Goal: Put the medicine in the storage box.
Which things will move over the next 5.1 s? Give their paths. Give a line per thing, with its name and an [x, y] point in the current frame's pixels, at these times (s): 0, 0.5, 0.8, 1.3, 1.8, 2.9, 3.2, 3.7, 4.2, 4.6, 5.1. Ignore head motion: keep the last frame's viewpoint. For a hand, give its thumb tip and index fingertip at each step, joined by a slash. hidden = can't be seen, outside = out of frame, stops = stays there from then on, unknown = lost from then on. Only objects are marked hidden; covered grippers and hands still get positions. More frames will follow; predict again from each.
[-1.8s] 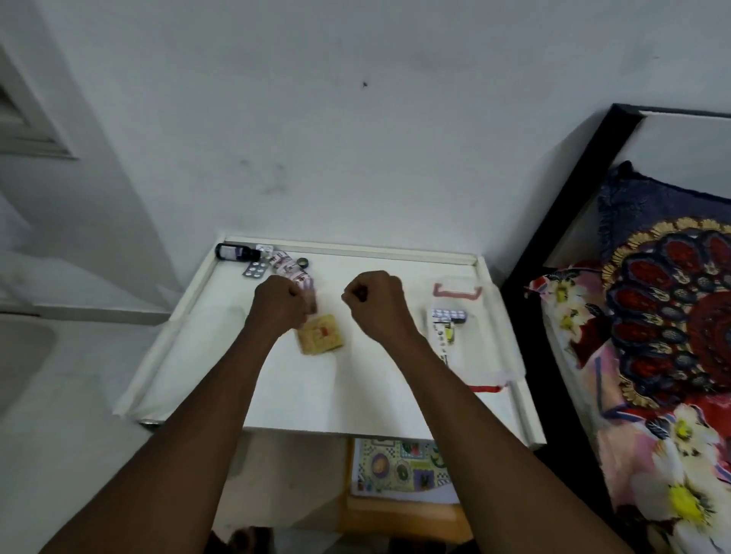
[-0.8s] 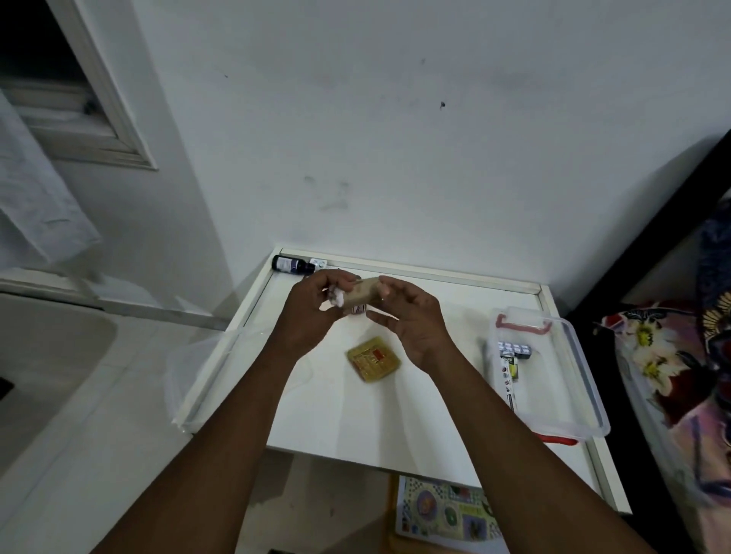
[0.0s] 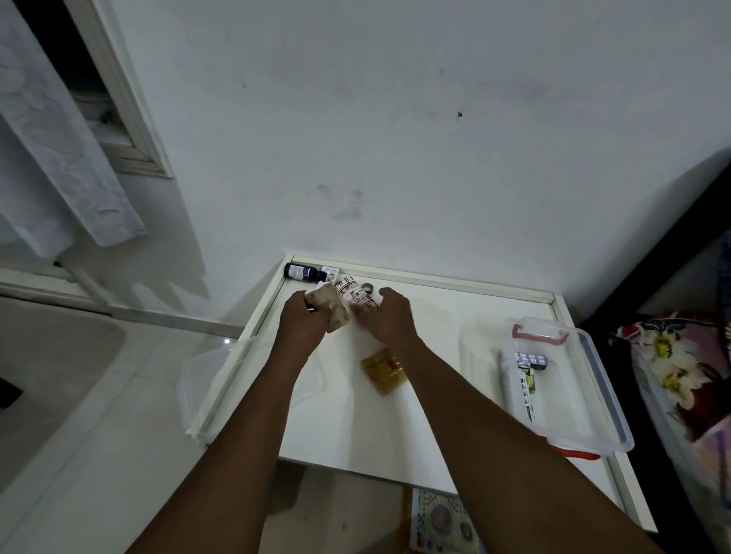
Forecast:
beige bandage roll: [328, 306] [423, 299] [482, 324] [490, 324] [496, 330] [565, 337] [568, 359] [543, 382] [549, 391] stops
white roll with red printed wrapper: [356, 294] [486, 305] [597, 332] [605, 343] [607, 377] [576, 397] stops
yellow capsule blister pack: [385, 370] [385, 370] [385, 370] [385, 370] [385, 370] [385, 370] [385, 370] [385, 370] [385, 370] [396, 363] [452, 319]
left hand: [331, 304]/[324, 302] [423, 297]/[430, 288] [485, 320]/[494, 312] [496, 321]/[504, 317] [505, 327]/[507, 324] [588, 345]/[568, 346] [543, 328]/[533, 344] [530, 364]/[509, 372] [420, 341]/[428, 349] [388, 376]/[374, 356] [397, 312]/[402, 293]
right hand: [356, 306]/[375, 305] [480, 323]/[472, 325] [554, 357]/[586, 339] [600, 334]/[561, 341] [603, 405]/[627, 407] [591, 356]/[588, 351] [579, 372]/[592, 389] [561, 380]/[561, 386] [478, 341]/[491, 365] [418, 368]/[424, 357] [452, 326]/[459, 319]

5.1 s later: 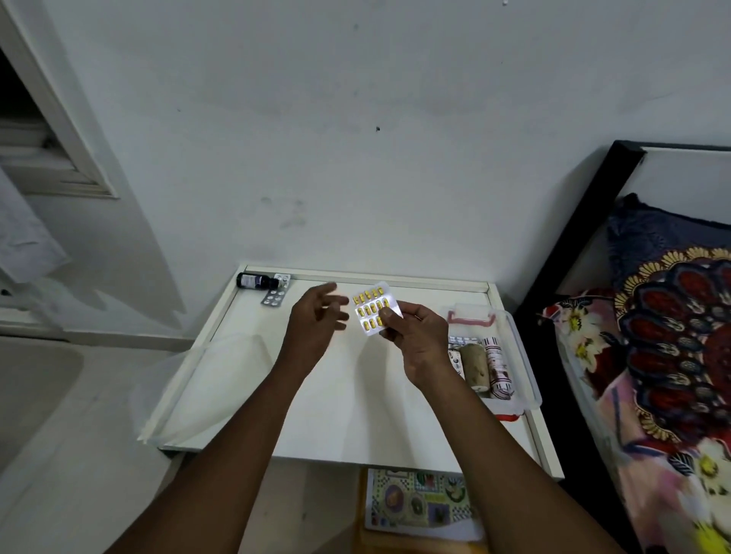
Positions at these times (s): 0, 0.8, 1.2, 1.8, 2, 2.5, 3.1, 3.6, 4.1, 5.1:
yellow capsule blister pack: [376, 308] [225, 299] [234, 295] [255, 308] [302, 314] [333, 303] [335, 304] [345, 306] [355, 299] [393, 297]
silver tablet blister pack: [275, 291] [273, 289] [291, 303] [334, 330] [363, 353] [399, 291] [395, 300] [378, 331] [421, 340] [433, 369]
left hand: [335, 308]/[339, 290] [227, 309]/[230, 312] [243, 301]/[247, 304] [270, 309]/[273, 317] [315, 311]/[319, 314] [327, 305]/[331, 310] [329, 306]/[333, 307] [333, 306]/[337, 310] [343, 301]/[343, 299] [371, 297]/[373, 294]
right hand: [382, 315]/[390, 310] [278, 321]/[271, 299] [302, 339]/[307, 327] [345, 353]/[346, 345] [366, 390]/[375, 371] [412, 317]/[412, 311] [412, 317]/[410, 309] [394, 312]/[391, 292] [416, 314]/[407, 310] [392, 318]/[394, 324]

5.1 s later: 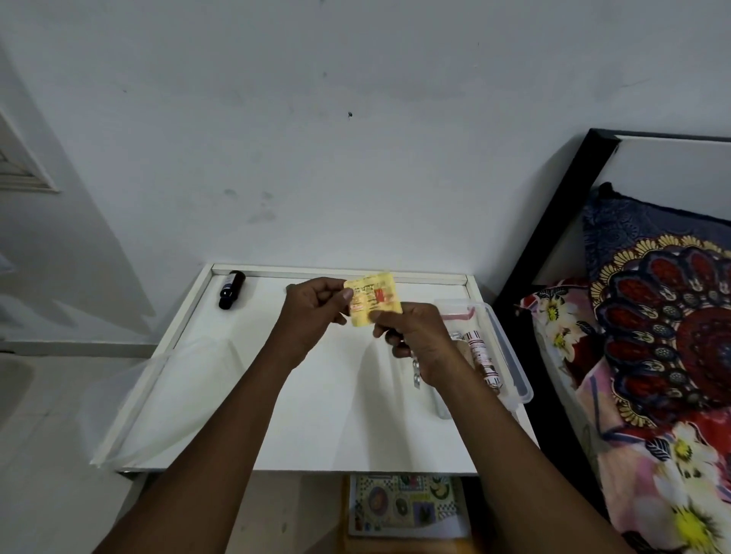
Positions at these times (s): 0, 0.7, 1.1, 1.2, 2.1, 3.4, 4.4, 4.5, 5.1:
yellow capsule blister pack: [372, 298] [370, 294] [364, 312] [367, 311] [470, 331] [441, 336] [445, 342] stops
silver tablet blister pack: [416, 368] [420, 366] [418, 368] [421, 370] hidden hidden [453, 320] [443, 311] [449, 321]
left hand: [348, 294]/[351, 291] [354, 311]/[348, 304] [339, 303]/[352, 293] [346, 305]/[355, 294] [413, 321]/[424, 325] [415, 332]/[422, 340] [426, 308]/[430, 330] [417, 302]/[421, 321] [407, 323]/[415, 328]
right hand: [371, 316]/[374, 322] [389, 303]/[387, 306] [384, 319]/[384, 299] [388, 314]/[386, 301] [493, 325]/[484, 332] [460, 344]/[450, 340] [471, 325]/[466, 295] [462, 315]/[464, 300] [478, 318]/[476, 306]

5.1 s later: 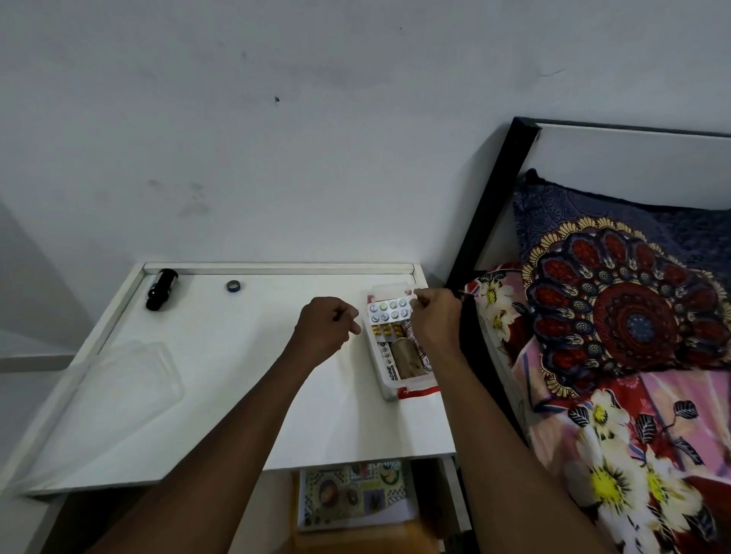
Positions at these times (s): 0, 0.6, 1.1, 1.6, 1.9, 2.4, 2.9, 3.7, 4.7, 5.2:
dark medicine bottle: [162, 289] [162, 289] [162, 289] [162, 289] [162, 289] [162, 289] [163, 289] [306, 327] [306, 307] [301, 308]
small blue bottle cap: [233, 286] [233, 286] [233, 286] [233, 286] [221, 293] [197, 308] [223, 304] [264, 298] [280, 296] [273, 296]
left hand: [348, 313]/[356, 318] [344, 319]/[355, 325] [321, 313]/[331, 319] [172, 335]/[182, 331] [158, 330]/[171, 327] [179, 302]/[190, 305] [123, 309]/[128, 313] [260, 293]/[268, 288] [270, 295]/[276, 283] [262, 276]/[271, 292]
right hand: [419, 305]/[418, 293] [404, 318]/[402, 309] [387, 298]/[376, 292] [239, 327]/[244, 303] [231, 295]/[229, 293] [180, 317]/[192, 285] [161, 295]/[142, 281] [289, 316]/[291, 320] [285, 311]/[289, 301] [282, 309]/[287, 305]

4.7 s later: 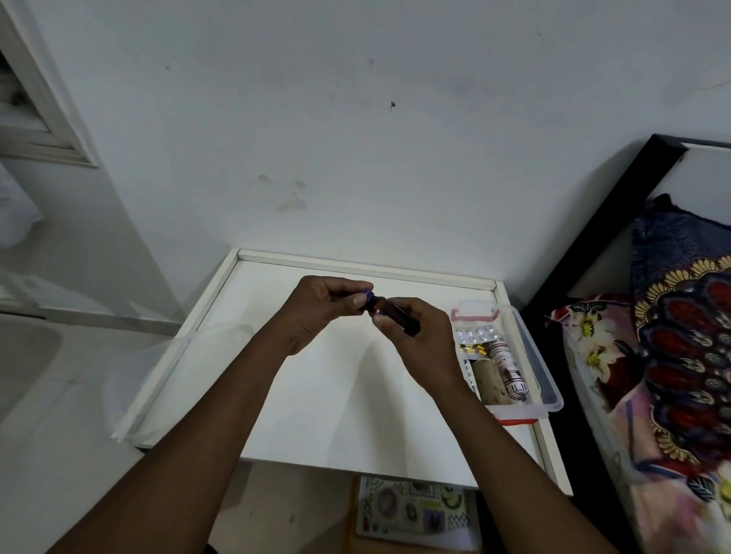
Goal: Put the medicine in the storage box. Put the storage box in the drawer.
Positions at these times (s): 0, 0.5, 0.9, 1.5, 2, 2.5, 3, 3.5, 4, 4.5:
dark medicine bottle: [395, 314] [390, 315] [393, 313] [392, 313] [397, 314] [483, 314] [483, 377] [476, 380] [472, 376] [472, 376]
small blue bottle cap: [369, 299] [362, 299] [370, 295] [368, 297] [374, 297] [463, 301] [473, 363] [468, 362] stops
clear plastic lid: [183, 379] [183, 379] [183, 379] [183, 379] [183, 379] [183, 379] [183, 379] [183, 379] [175, 387] [240, 349]
left hand: [364, 298]/[369, 286] [360, 278]/[362, 295] [364, 296]/[371, 281] [363, 288]/[366, 281] [368, 294]/[372, 287] [455, 304]/[454, 291] [445, 327]/[441, 338] [447, 343]/[442, 349] [216, 334]/[212, 336] [176, 353]/[159, 352]
right hand: [379, 316]/[382, 307] [375, 314]/[379, 310] [383, 306]/[380, 310] [381, 308]/[383, 309] [389, 307]/[388, 313] [488, 324]/[491, 321] [481, 382]/[507, 377] [470, 380]/[490, 376] [297, 351]/[297, 352] [270, 357]/[281, 352]

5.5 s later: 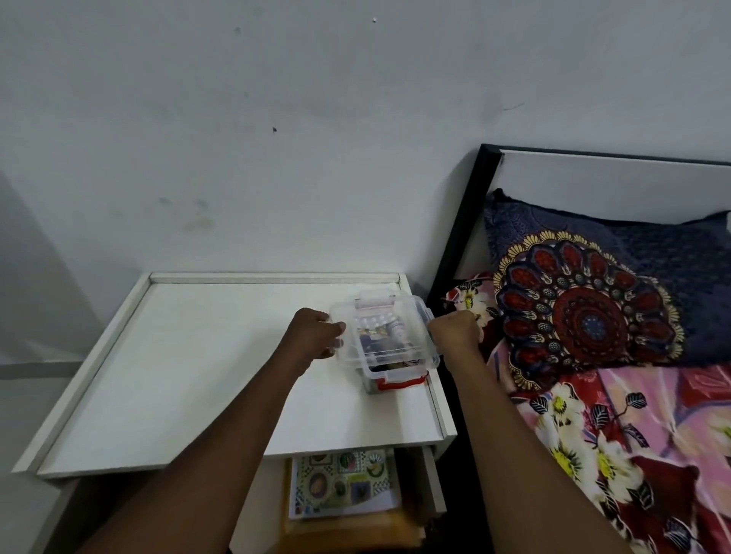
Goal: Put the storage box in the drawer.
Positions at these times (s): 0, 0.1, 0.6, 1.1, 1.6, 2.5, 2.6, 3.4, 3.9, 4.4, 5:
beige bandage roll: [387, 354] [387, 354] [387, 354] [387, 354] [387, 354] [387, 354] [298, 333] [296, 329] [294, 323] [290, 332] [297, 446]
silver tablet blister pack: [377, 321] [377, 321] [339, 320] [337, 316] [338, 324] [342, 327] [340, 324] [337, 320] [337, 317] [338, 322] [361, 431]
dark medicine bottle: [370, 350] [370, 350] [299, 338] [304, 335] [292, 319] [295, 318] [295, 317] [293, 312] [291, 310] [288, 314] [295, 424]
clear plastic lid: [383, 331] [380, 331] [326, 326] [328, 325] [315, 314] [317, 319] [316, 318] [314, 314] [313, 311] [312, 318] [325, 403]
clear storage box with red latches: [392, 347] [392, 347] [324, 341] [325, 337] [313, 335] [315, 337] [313, 334] [312, 329] [310, 324] [308, 330] [321, 454]
left hand: [344, 329]/[334, 327] [341, 329]/[332, 324] [278, 316]/[267, 336] [278, 340]/[270, 345] [267, 321]/[262, 327] [265, 336]/[266, 325] [264, 336]/[265, 325] [266, 328]/[262, 330] [256, 317]/[257, 329] [254, 330]/[258, 328] [253, 453]/[255, 452]
right hand: [435, 326]/[433, 329] [431, 328]/[432, 329] [373, 317]/[382, 327] [368, 302]/[365, 293] [364, 318]/[376, 318] [360, 338]/[369, 328] [358, 334]/[367, 328] [353, 325]/[364, 325] [356, 327]/[360, 327] [361, 325]/[360, 340] [397, 439]/[395, 453]

